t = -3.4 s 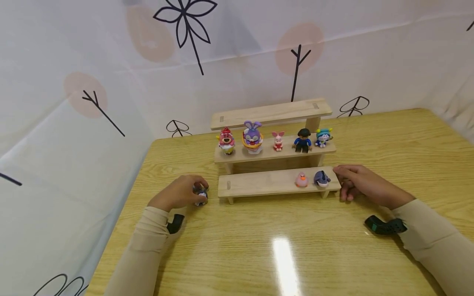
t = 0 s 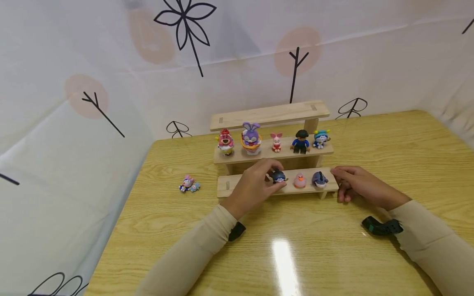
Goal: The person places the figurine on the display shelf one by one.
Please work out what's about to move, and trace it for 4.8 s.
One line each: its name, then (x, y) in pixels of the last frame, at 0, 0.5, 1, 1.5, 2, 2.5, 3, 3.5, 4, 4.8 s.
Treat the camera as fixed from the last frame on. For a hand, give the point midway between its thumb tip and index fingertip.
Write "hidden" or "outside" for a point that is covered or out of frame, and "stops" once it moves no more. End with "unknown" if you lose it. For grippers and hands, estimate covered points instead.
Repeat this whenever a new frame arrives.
left hand: (291, 177) (292, 178) (293, 178) (294, 176) (291, 177) (269, 183) (242, 186) (216, 172) (194, 168) (195, 180)

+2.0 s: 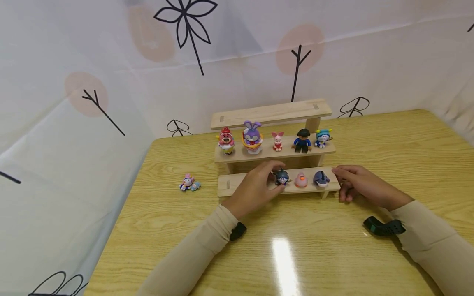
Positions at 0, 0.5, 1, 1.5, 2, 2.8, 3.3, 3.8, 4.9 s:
pink-hatted smurf figurine: (187, 182) (187, 182) (187, 182) (187, 182) (187, 182) (187, 180) (187, 180) (185, 175) (189, 160)
left hand: (292, 177) (270, 183) (242, 185) (217, 171) (195, 167) (196, 179) (196, 181) (194, 175) (199, 159)

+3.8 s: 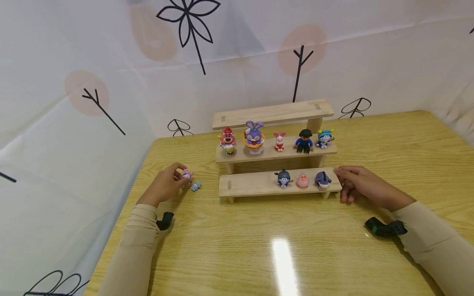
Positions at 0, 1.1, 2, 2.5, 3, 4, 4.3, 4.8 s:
pink-hatted smurf figurine: (187, 175) (191, 160) (213, 159) (241, 168) (256, 176) (260, 179) stops
left hand: (195, 175) (201, 159) (223, 158) (251, 168) (267, 176) (272, 180) stops

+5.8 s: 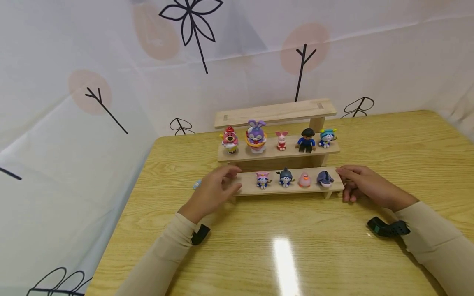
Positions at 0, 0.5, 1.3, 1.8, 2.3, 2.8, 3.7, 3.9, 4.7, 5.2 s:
tiny light blue figurine: (197, 184) (197, 184) (197, 184) (199, 185) (199, 185) (202, 184) (219, 176) (225, 178) (234, 183) (235, 183)
left hand: (248, 179) (228, 171) (208, 181) (207, 185) (208, 187) (210, 186) (229, 178) (234, 180) (243, 186) (245, 186)

